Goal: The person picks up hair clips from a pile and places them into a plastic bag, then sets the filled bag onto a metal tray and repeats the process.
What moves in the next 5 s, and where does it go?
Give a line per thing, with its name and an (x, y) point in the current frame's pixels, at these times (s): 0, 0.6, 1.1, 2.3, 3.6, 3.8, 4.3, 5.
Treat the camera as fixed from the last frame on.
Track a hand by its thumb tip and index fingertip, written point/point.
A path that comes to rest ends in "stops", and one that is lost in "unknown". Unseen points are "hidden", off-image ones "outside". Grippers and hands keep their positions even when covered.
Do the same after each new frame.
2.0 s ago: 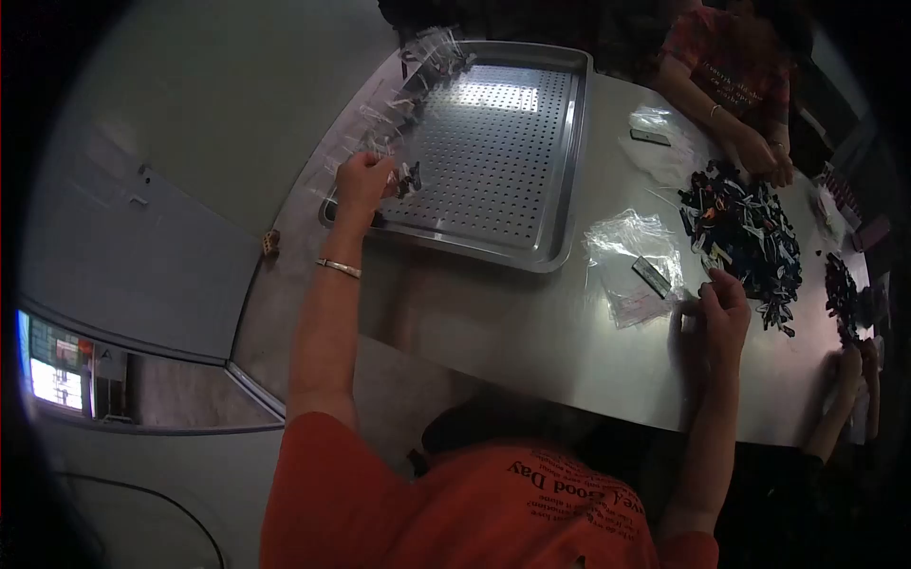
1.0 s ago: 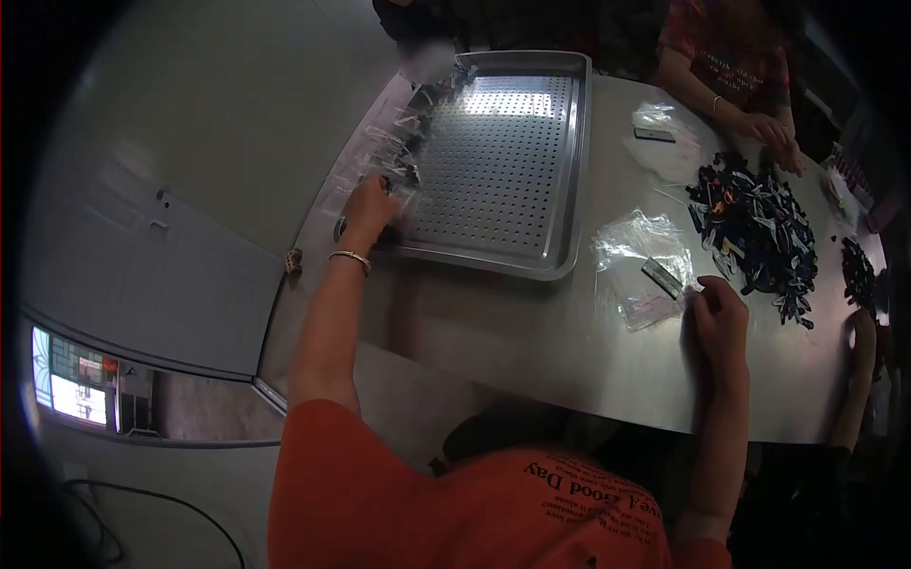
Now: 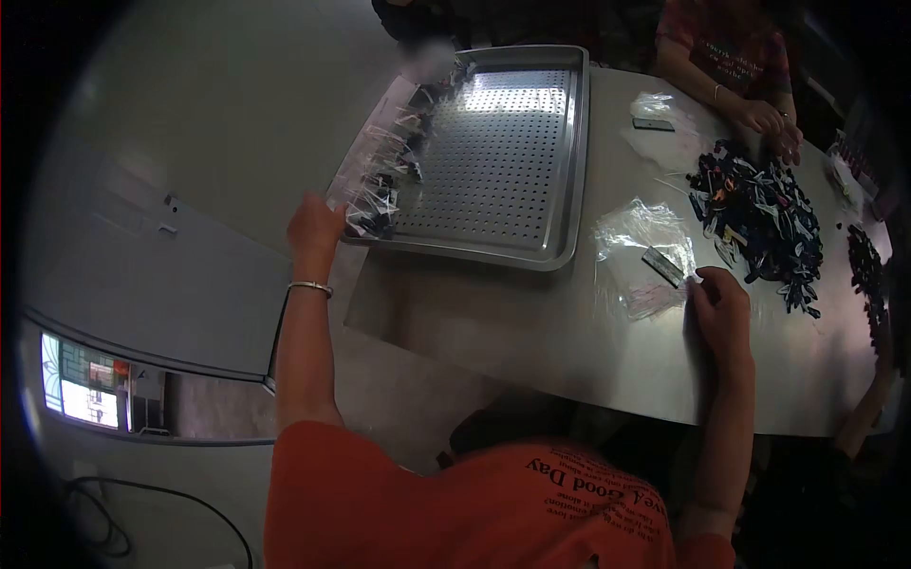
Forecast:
clear plastic zip bag: hidden hidden hidden (687, 269) (683, 294) (684, 289) (687, 281) (659, 273)
small flat metal bar: (663, 266) (663, 266) (660, 264) (691, 273) (691, 273) (691, 273) (691, 273) hidden
left hand: (344, 207)/(321, 208) (370, 220)/(374, 208) (628, 267)/(627, 251) (705, 258)/(701, 222) (683, 253)/(674, 260) (681, 248)/(676, 253) (682, 251)/(684, 248) (644, 196)/(684, 218)
right hand: (698, 288)/(703, 274) (700, 289)/(705, 275) (670, 286)/(681, 269) (718, 259)/(713, 258) (719, 275)/(712, 275) (724, 272)/(718, 268) (719, 279)/(717, 264) (664, 311)/(670, 272)

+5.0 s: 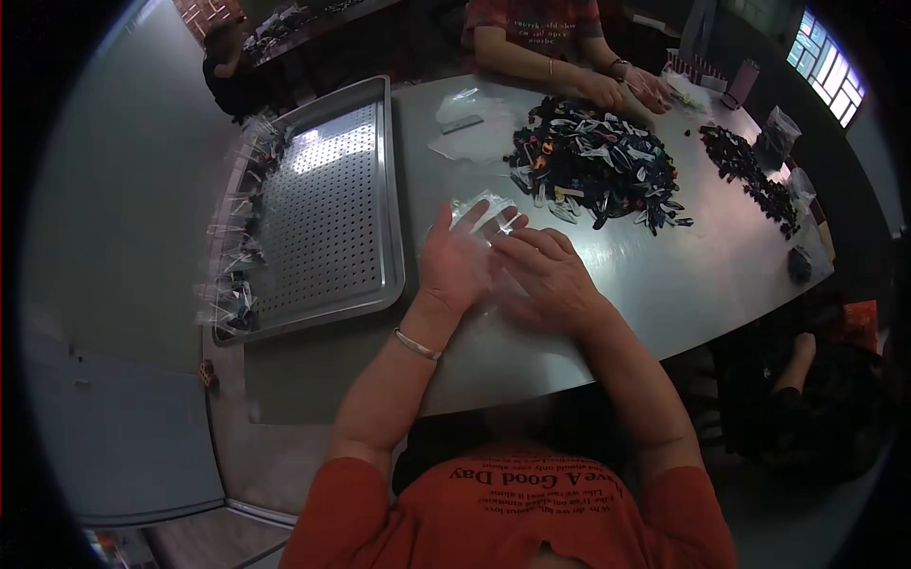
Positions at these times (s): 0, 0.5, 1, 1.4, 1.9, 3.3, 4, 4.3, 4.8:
clear plastic zip bag: (488, 265) (486, 264) (485, 262) (484, 258) (482, 256) (469, 250) (471, 255) (480, 258) (477, 249)
left hand: (445, 201)/(496, 202) (465, 211)/(496, 200) (469, 217)/(483, 201) (459, 208)/(473, 197) (461, 212)/(484, 200) (445, 208)/(485, 203) (443, 206)/(485, 207) (457, 211)/(488, 212) (455, 212)/(487, 214)
right hand: (509, 295)/(496, 259) (506, 297)/(496, 241) (498, 290)/(488, 239) (504, 294)/(505, 245) (499, 303)/(494, 240) (480, 247)/(471, 242) (481, 257)/(471, 237) (482, 255)/(474, 236) (485, 248)/(476, 236)

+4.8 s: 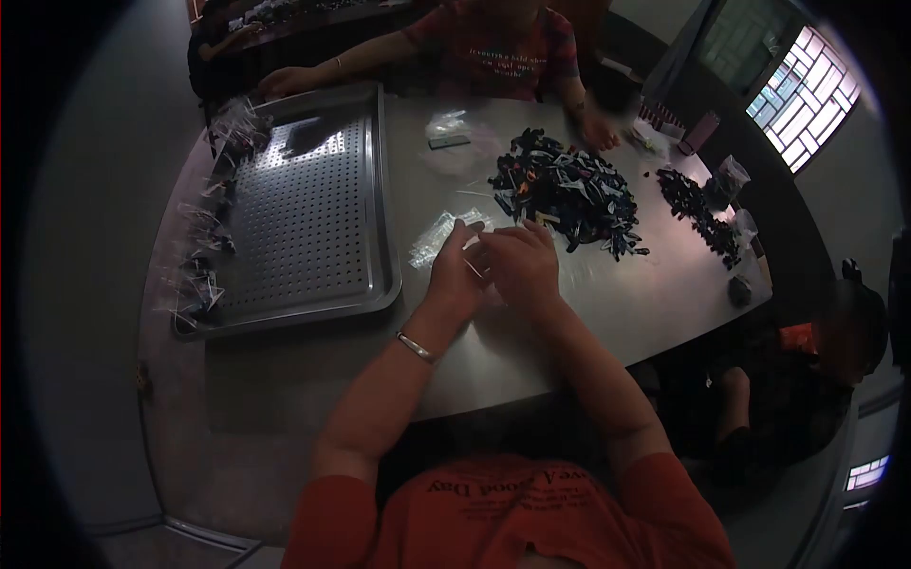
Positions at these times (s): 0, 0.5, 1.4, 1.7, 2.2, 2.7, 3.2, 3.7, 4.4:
white snap hair clip: hidden hidden (548, 235) (555, 248) (505, 271) (471, 257) stops
pale snap hair clip: hidden hidden hidden hidden hidden (536, 233) (526, 222) (502, 268) hidden
left hand: (456, 222)/(483, 228) (460, 221)/(489, 227) (447, 217)/(480, 226) (446, 217)/(479, 226) (442, 221)/(482, 228) (431, 222)/(472, 226) stops
right hand: (489, 258)/(484, 245) (484, 257)/(484, 247) (544, 241)/(550, 234) (551, 249)/(552, 245) (528, 278)/(522, 270) (544, 231)/(545, 226) (531, 224)/(539, 227) (515, 273)/(509, 265) (550, 215)/(549, 207)

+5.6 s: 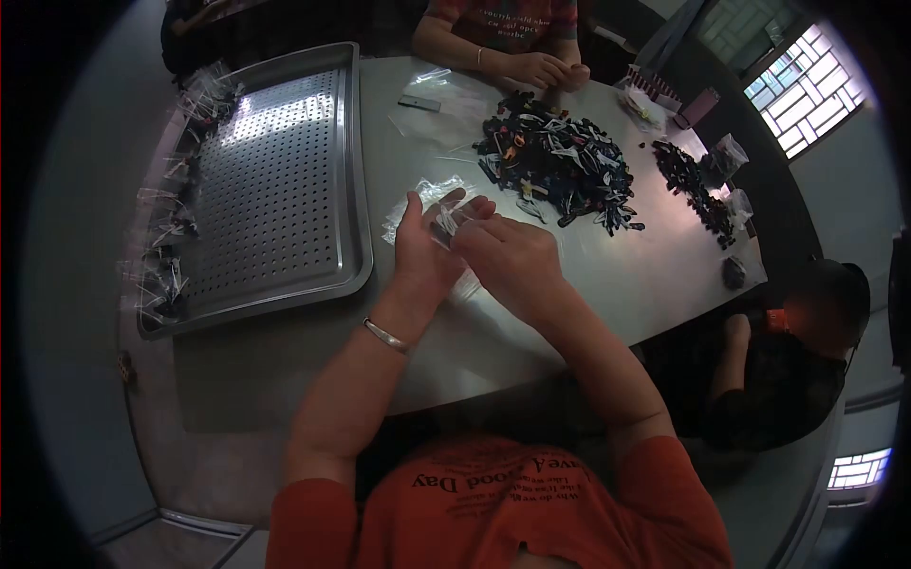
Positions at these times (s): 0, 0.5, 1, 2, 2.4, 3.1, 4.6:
dark snap hair clip: hidden hidden hidden (556, 219) (556, 219) (578, 236) (443, 221)
right hand: (473, 249)/(467, 243) (601, 231)/(602, 223) (558, 187)/(560, 167) (570, 215)/(564, 200) (576, 221)/(568, 207) (577, 243)/(575, 232) (498, 212)/(500, 195)

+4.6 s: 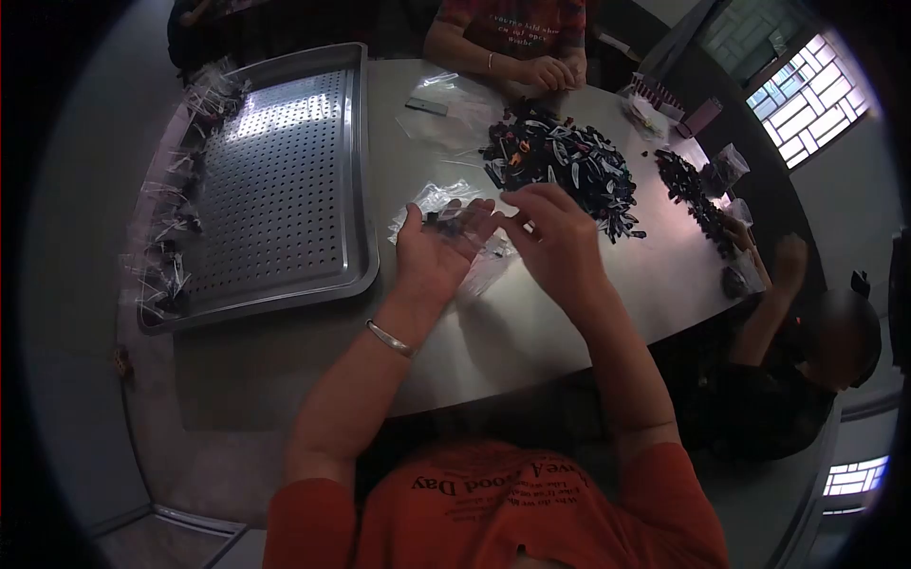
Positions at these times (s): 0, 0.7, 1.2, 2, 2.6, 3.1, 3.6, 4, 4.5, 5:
clear plastic zip bag: (454, 235) (454, 228) (457, 228) (487, 216) (488, 246) (281, 241) (177, 272) (178, 273) (178, 281) (178, 281)
small flat metal bar: (491, 243) (491, 243) (491, 243) (491, 243) (491, 243) (491, 243) (491, 243) (491, 243) (483, 237) (524, 200)
small tan hair clip: hidden (523, 197) (457, 224) hidden hidden hidden hidden hidden hidden hidden
left hand: (413, 200)/(464, 196) (409, 196)/(456, 197) (408, 203)/(455, 200) (452, 195)/(471, 201) (501, 234)/(499, 215) (279, 201)/(277, 204) (156, 251)/(152, 255) (160, 256)/(138, 228) (464, 241)/(454, 235) (460, 232)/(452, 226)
right hand: (506, 217)/(508, 201) (526, 199)/(533, 192) (498, 219)/(509, 198) (527, 169)/(524, 131) (497, 187)/(481, 153) (557, 248)/(555, 233) (559, 268)/(556, 257) (560, 269)/(559, 258) (493, 251)/(500, 239) (526, 220)/(530, 216)

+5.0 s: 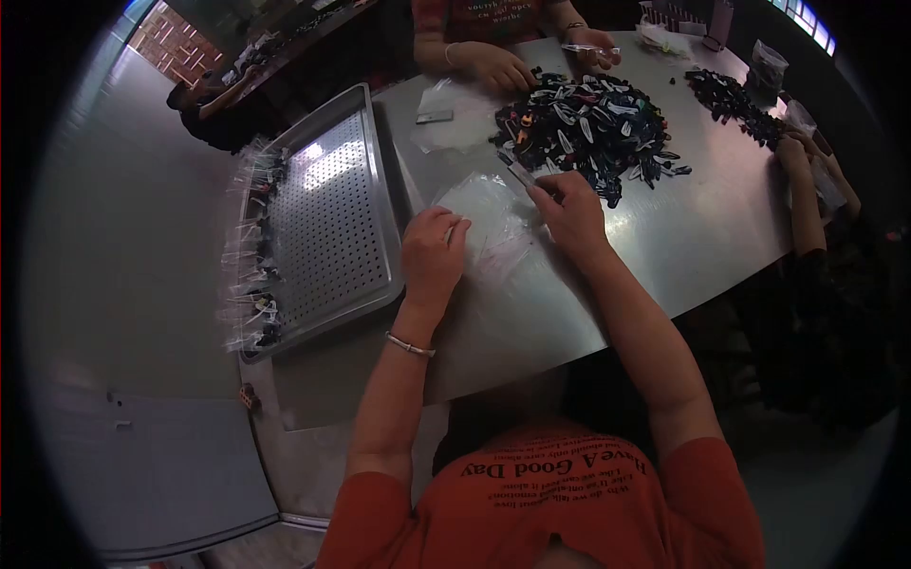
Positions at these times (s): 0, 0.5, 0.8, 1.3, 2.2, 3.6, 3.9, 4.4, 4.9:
clear plastic zip bag: (475, 228) (489, 231) (503, 239) (501, 241) (509, 239) (500, 235) (502, 231) (475, 228) (471, 224)
small flat metal bar: (524, 175) (499, 228) stops
light gray snap hair clip: hidden hidden hidden hidden hidden (578, 208) (578, 208) (576, 198) (559, 195)
left hand: (466, 226)/(459, 223) (482, 204)/(471, 200) (473, 182)/(448, 175) (481, 192)/(484, 198) (481, 196)/(492, 206) (477, 195)/(500, 189) (481, 196)/(501, 197) (438, 190)/(465, 191) (432, 190)/(460, 192)
right hand: (529, 194)/(537, 188) (506, 204)/(505, 210) (523, 187)/(515, 197) (527, 180)/(516, 197) (528, 191)/(521, 179) (494, 224)/(501, 215) (504, 223)/(510, 210) (571, 203)/(577, 199) (556, 190)/(559, 184)

